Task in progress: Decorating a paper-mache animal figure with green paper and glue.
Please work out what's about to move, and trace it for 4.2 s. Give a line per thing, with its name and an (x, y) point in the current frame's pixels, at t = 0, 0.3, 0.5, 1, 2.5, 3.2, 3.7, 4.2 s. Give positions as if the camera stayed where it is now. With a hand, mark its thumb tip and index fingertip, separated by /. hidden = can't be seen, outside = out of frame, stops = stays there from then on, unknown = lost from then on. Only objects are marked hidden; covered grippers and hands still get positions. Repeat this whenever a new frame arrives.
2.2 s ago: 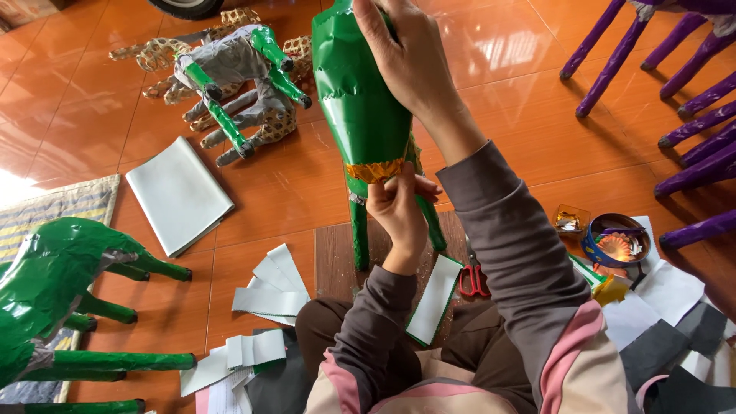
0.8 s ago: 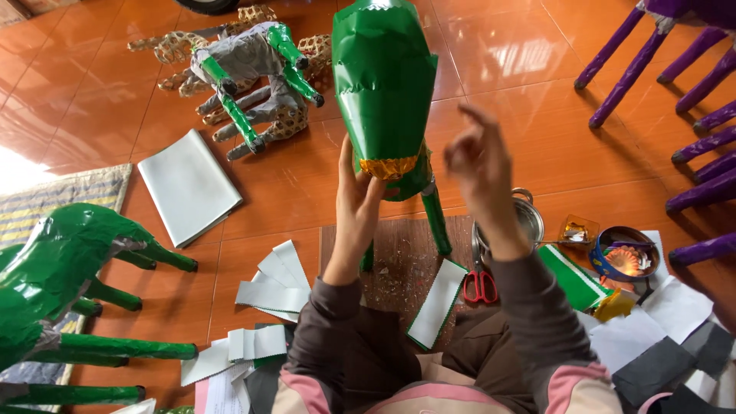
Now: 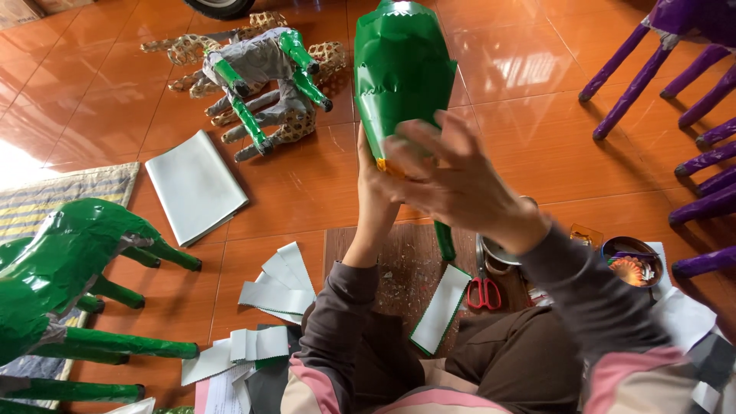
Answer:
green paper-mache animal with gold muzzle: (403, 109) (405, 107) (409, 107) (408, 108) (398, 126) (409, 125) stops
right hand: (396, 184)/(382, 154) (388, 188)/(373, 171) (398, 183)/(395, 170) (398, 181)/(379, 161) (414, 207)/(429, 175) (408, 198)/(390, 180) (408, 189)/(393, 176) (409, 189)/(398, 190)

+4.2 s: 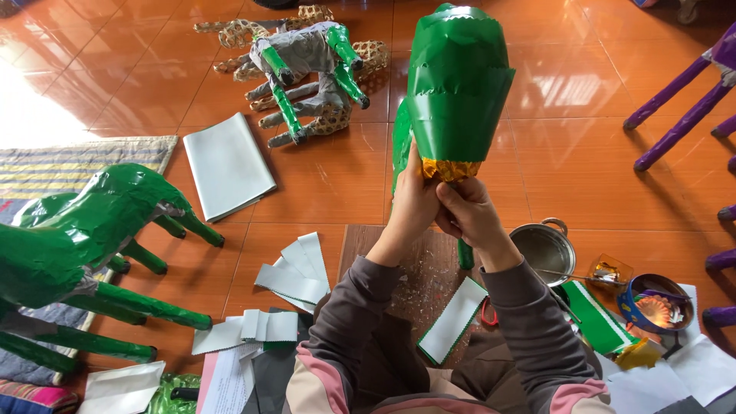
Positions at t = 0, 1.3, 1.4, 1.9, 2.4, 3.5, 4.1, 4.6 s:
green paper-mache animal with gold muzzle: (451, 129) (433, 123) (437, 121) (445, 118) (440, 136) (407, 142) (409, 183) (407, 183)
thin glue brush: (549, 283) (549, 283) (549, 283) (549, 283) (549, 283) (549, 283) (534, 264) (525, 259)
left hand: (438, 174)/(421, 127) (441, 166)/(426, 129) (447, 167)/(439, 139) (464, 157)/(476, 153) (450, 269)/(444, 253) (414, 204)/(419, 203) (438, 255)/(442, 242) (390, 257)/(388, 247)
right hand: (446, 185)/(434, 184) (476, 220)/(460, 182) (488, 213)/(468, 190) (480, 237)/(463, 231) (541, 328)/(519, 316) (530, 302)/(519, 292) (546, 289)/(543, 271) (523, 278)/(512, 278)

